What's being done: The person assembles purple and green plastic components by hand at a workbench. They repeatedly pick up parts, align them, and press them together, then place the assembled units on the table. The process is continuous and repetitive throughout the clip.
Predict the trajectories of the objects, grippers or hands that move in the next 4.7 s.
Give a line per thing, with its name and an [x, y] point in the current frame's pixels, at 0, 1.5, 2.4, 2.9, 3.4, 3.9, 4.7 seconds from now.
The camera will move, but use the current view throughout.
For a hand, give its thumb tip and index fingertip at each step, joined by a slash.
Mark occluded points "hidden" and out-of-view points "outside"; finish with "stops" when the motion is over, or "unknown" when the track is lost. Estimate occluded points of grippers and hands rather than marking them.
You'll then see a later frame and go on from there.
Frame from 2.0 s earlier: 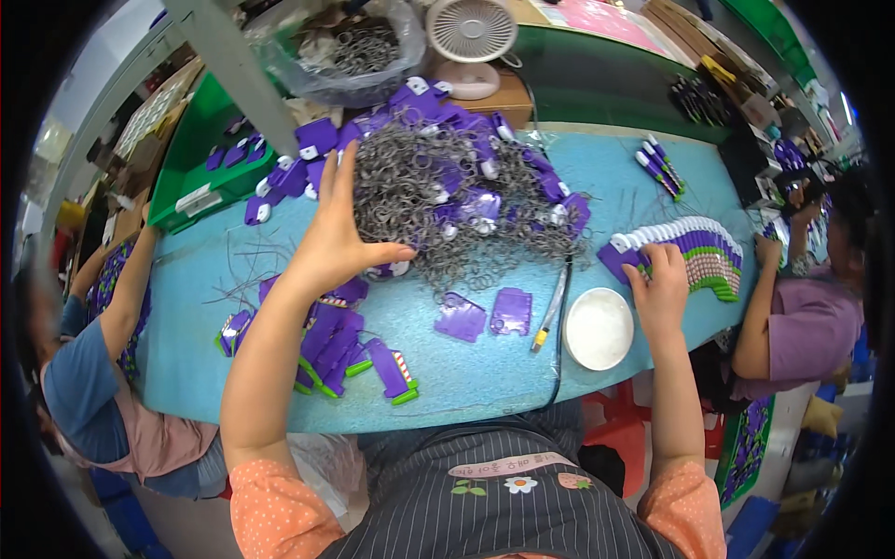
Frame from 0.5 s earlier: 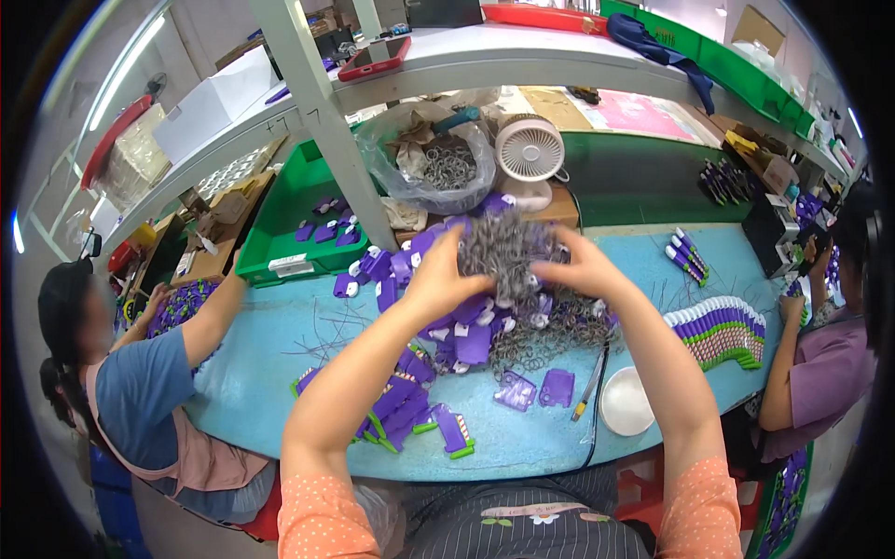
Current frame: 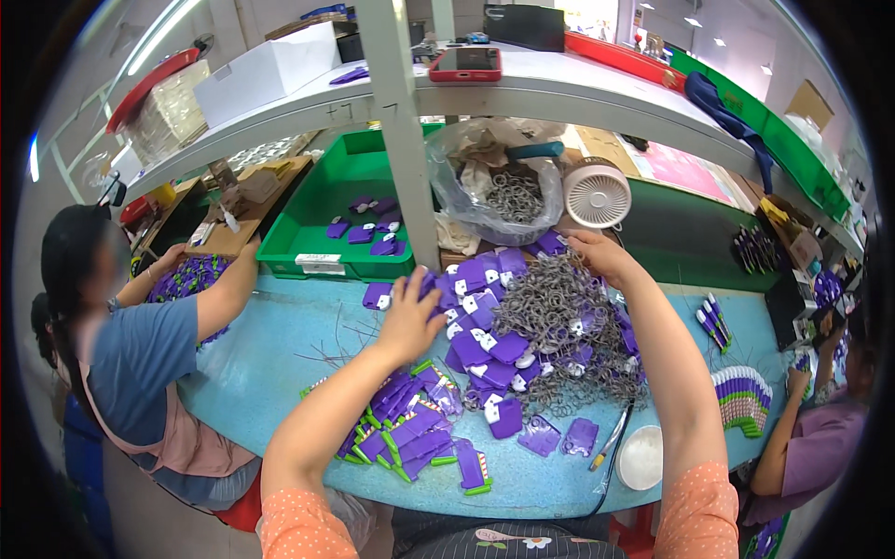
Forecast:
purple cover with white tip: hidden [506, 518] [527, 476] stops
purple plastic base shell: hidden [492, 521] [476, 465] [473, 471] [512, 513] [486, 498] [505, 514]
purple wing with green tip: [473, 467] [473, 467] [568, 513] [470, 514] [500, 550] [492, 530] [507, 532]
left hand: [443, 319]/[438, 290] [495, 540]/[504, 507] [466, 470]/[457, 465] [463, 475]/[483, 461] [505, 514]/[518, 507] [484, 506]/[492, 486] [503, 526]/[509, 507]
right hand: [568, 239]/[560, 240] [500, 539]/[511, 501] [576, 525]/[582, 502] [496, 536]/[491, 523] [542, 464]/[532, 449] [523, 494]/[527, 492] [525, 502]/[535, 490]

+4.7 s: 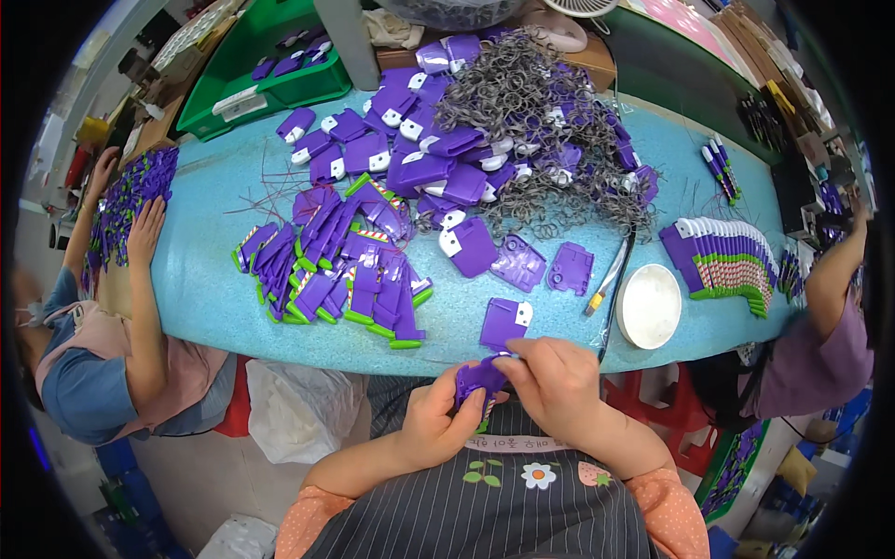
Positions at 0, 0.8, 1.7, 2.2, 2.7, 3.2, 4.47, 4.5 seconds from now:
purple cover with white tip: [505, 323] [505, 323] [505, 323] [505, 323] [505, 323] [505, 323] [524, 398] [517, 397]
purple plastic base shell: [480, 379] [476, 368] [490, 373] [472, 379] [488, 374] [530, 366] [495, 393] [493, 394]
purple wing with green tip: [484, 405] [466, 388] [484, 408] [480, 419] [492, 416] [524, 412] [497, 444] [499, 446]
small metal torsion spring: hidden hidden hidden [581, 241] [641, 293] [593, 353] hidden hidden
left hand: [479, 394]/[486, 367] [470, 382]/[464, 351] [484, 388]/[496, 363] [473, 395]/[484, 368] [485, 389]/[497, 364] [524, 389]/[538, 349] [499, 427]/[513, 377] [499, 429]/[515, 379]
right hand: [504, 361]/[517, 344] [491, 370]/[485, 345] [528, 346]/[525, 355] [589, 254]/[588, 248] [657, 305]/[661, 301] [602, 373]/[600, 366] [539, 395]/[534, 369] [533, 396]/[527, 371]

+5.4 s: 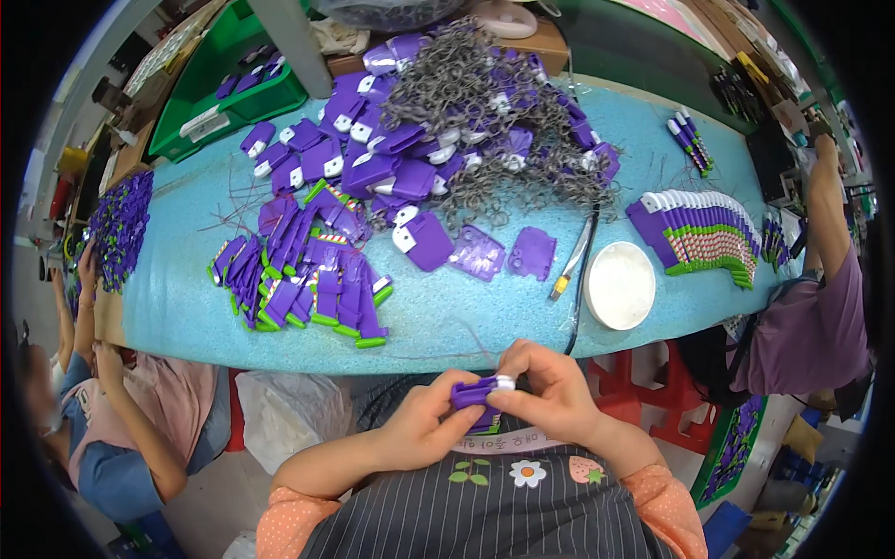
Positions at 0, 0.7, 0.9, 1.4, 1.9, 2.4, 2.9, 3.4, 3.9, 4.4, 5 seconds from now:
purple cover with white tip: [482, 390] [456, 353] [467, 361] [651, 216] [641, 216] stops
purple plastic base shell: [477, 400] [450, 360] [463, 368] [648, 220] hidden hidden hidden hidden hidden hidden hidden
purple wing with green tip: [484, 419] [488, 379] [494, 387] [671, 244] [661, 249] stops
purple cover with white tip: [422, 240] [422, 240] [422, 240] [434, 248] [489, 368] [468, 331] [478, 324] stops
purple plastic base shell: hidden hidden hidden [437, 254] [482, 369] [361, 356] [352, 303] [403, 326] [416, 342] [441, 364] [457, 380]
purple wing with green tip: hidden hidden hidden hidden hidden [326, 299] [508, 306] [412, 387] [427, 393] [447, 405] hidden
left hand: [476, 411]/[483, 388] [456, 361]/[460, 343] [472, 372]/[473, 353] [429, 279]/[425, 221] [478, 406]/[465, 328] [351, 363]/[363, 351] [348, 311]/[356, 295] [391, 336]/[415, 320] [414, 354]/[430, 334] [442, 386]/[456, 353] [459, 394]/[462, 367]
right hand: [495, 400]/[504, 390] [487, 395]/[494, 383] [486, 391]/[494, 382] [665, 232]/[675, 223] [492, 421]/[491, 314] [463, 365]/[451, 284] [546, 333]/[541, 314] [471, 390]/[453, 371] [467, 340]/[467, 322] [477, 351]/[484, 346] [466, 356]/[472, 353]

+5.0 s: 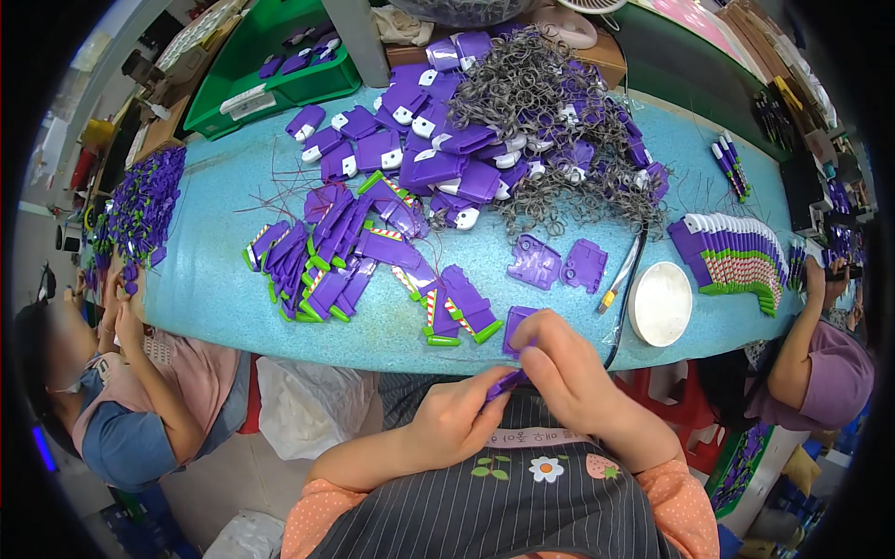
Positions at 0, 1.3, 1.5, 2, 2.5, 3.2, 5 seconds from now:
purple cover with white tip: [519, 328] [519, 328] [519, 328] [519, 328] [519, 328] [519, 328] [526, 387]
purple plastic base shell: [506, 383] [494, 351] [485, 357] [496, 371] [549, 368] [524, 426] [518, 396]
purple wing with green tip: hidden [516, 400] [507, 407] [512, 415] [549, 424] [519, 455] hidden
small metal torsion spring: hidden hidden [582, 249] [651, 307] [588, 368] [550, 422] hidden
left hand: [505, 397]/[510, 371] [498, 371]/[511, 340] [488, 375]/[499, 343] [495, 392]/[510, 360] [544, 397]/[563, 357] [511, 446]/[539, 415] [524, 406]/[530, 380]
right hand: [519, 361]/[524, 357] [571, 243]/[569, 228] [597, 264]/[596, 259] [670, 317]/[674, 315] [603, 376]/[600, 371] [568, 387]/[567, 370] [534, 404]/[550, 387]

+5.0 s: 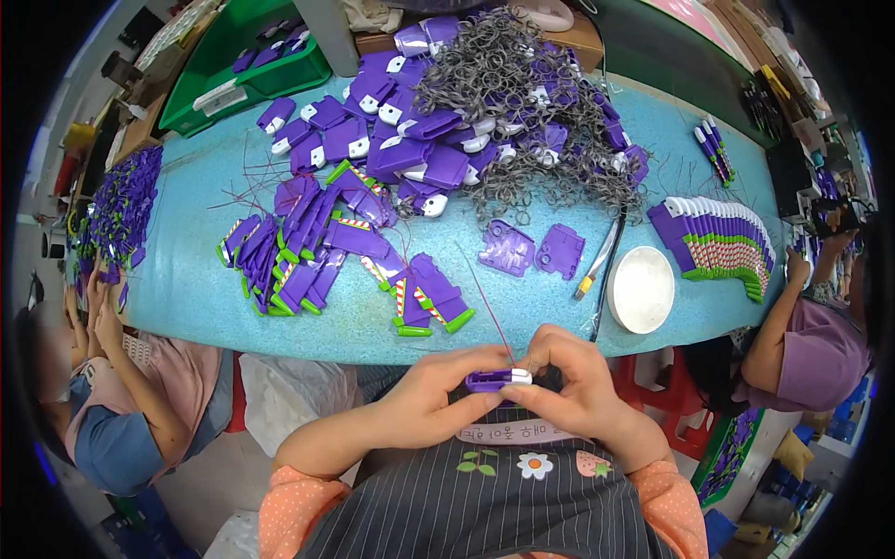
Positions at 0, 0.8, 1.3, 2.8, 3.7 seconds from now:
purple cover with white tip: [499, 377] [488, 355] [668, 222] [661, 222] [661, 222]
purple plastic base shell: [492, 387] [483, 361] [664, 225] hidden hidden
purple wing with green tip: hidden [513, 382] [687, 250] [678, 257] [678, 257]
purple plastic base shell: hidden hidden hidden [394, 315] [451, 340]
purple wing with green tip: [441, 292] [441, 292] [441, 292] [432, 291] [445, 390]
left hand: [498, 397]/[504, 371] [494, 371]/[493, 349] [383, 177]/[391, 146] [389, 315]/[403, 301] [458, 349]/[471, 336]
right hand: [509, 395]/[524, 377] [509, 382]/[513, 372] [680, 237]/[693, 230] [463, 332]/[461, 286] [499, 314]/[490, 289]

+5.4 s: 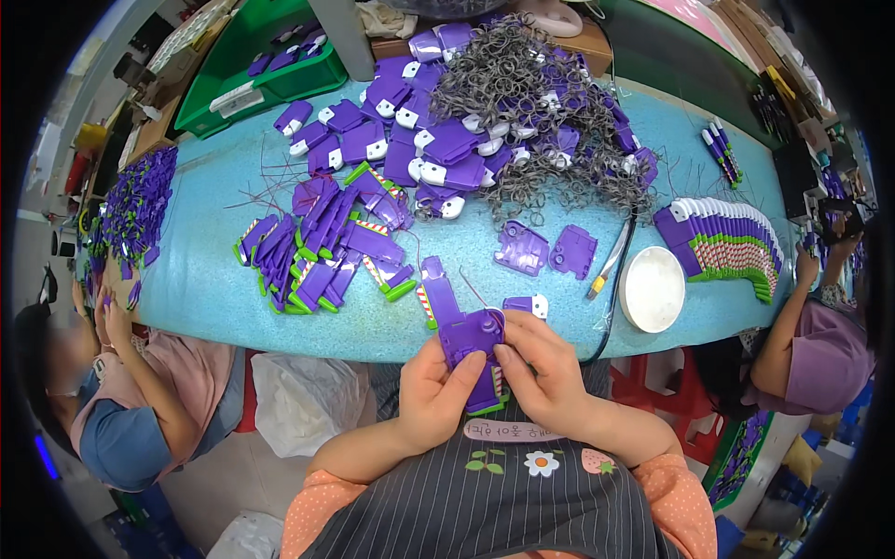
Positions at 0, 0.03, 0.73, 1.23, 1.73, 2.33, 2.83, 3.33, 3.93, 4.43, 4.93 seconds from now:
purple plastic base shell: [471, 337] [472, 336] [483, 358] [481, 367] [457, 337] [472, 269] [466, 268] [469, 261] [475, 258] [484, 286] [475, 263]
purple wing with green tip: [484, 386] [485, 385] [489, 399] [477, 407] [468, 382] [491, 325] [483, 328] [493, 324] [488, 324] [501, 336] [490, 324]
small metal torsion spring: hidden hidden hidden hidden [566, 257] [524, 282] [515, 288] [532, 307] [520, 301] [548, 288] [659, 302]
left hand: [477, 362]/[482, 328] [475, 360]/[483, 326] [484, 378]/[494, 348] [478, 385]/[495, 356] [462, 353]/[471, 324] [481, 283]/[487, 263] [473, 281]/[479, 263] [478, 275]/[482, 258] [481, 271]/[488, 261] [491, 303]/[496, 271] [483, 281]/[485, 256]
right hand: [503, 350]/[491, 327] [503, 350]/[491, 325] [516, 365]/[513, 361] [522, 186]/[522, 177] [576, 262]/[579, 257] [545, 292]/[550, 273] [538, 294]/[524, 276] [547, 317]/[547, 306] [543, 328]/[535, 308] [567, 300]/[565, 298] [673, 310]/[679, 310]

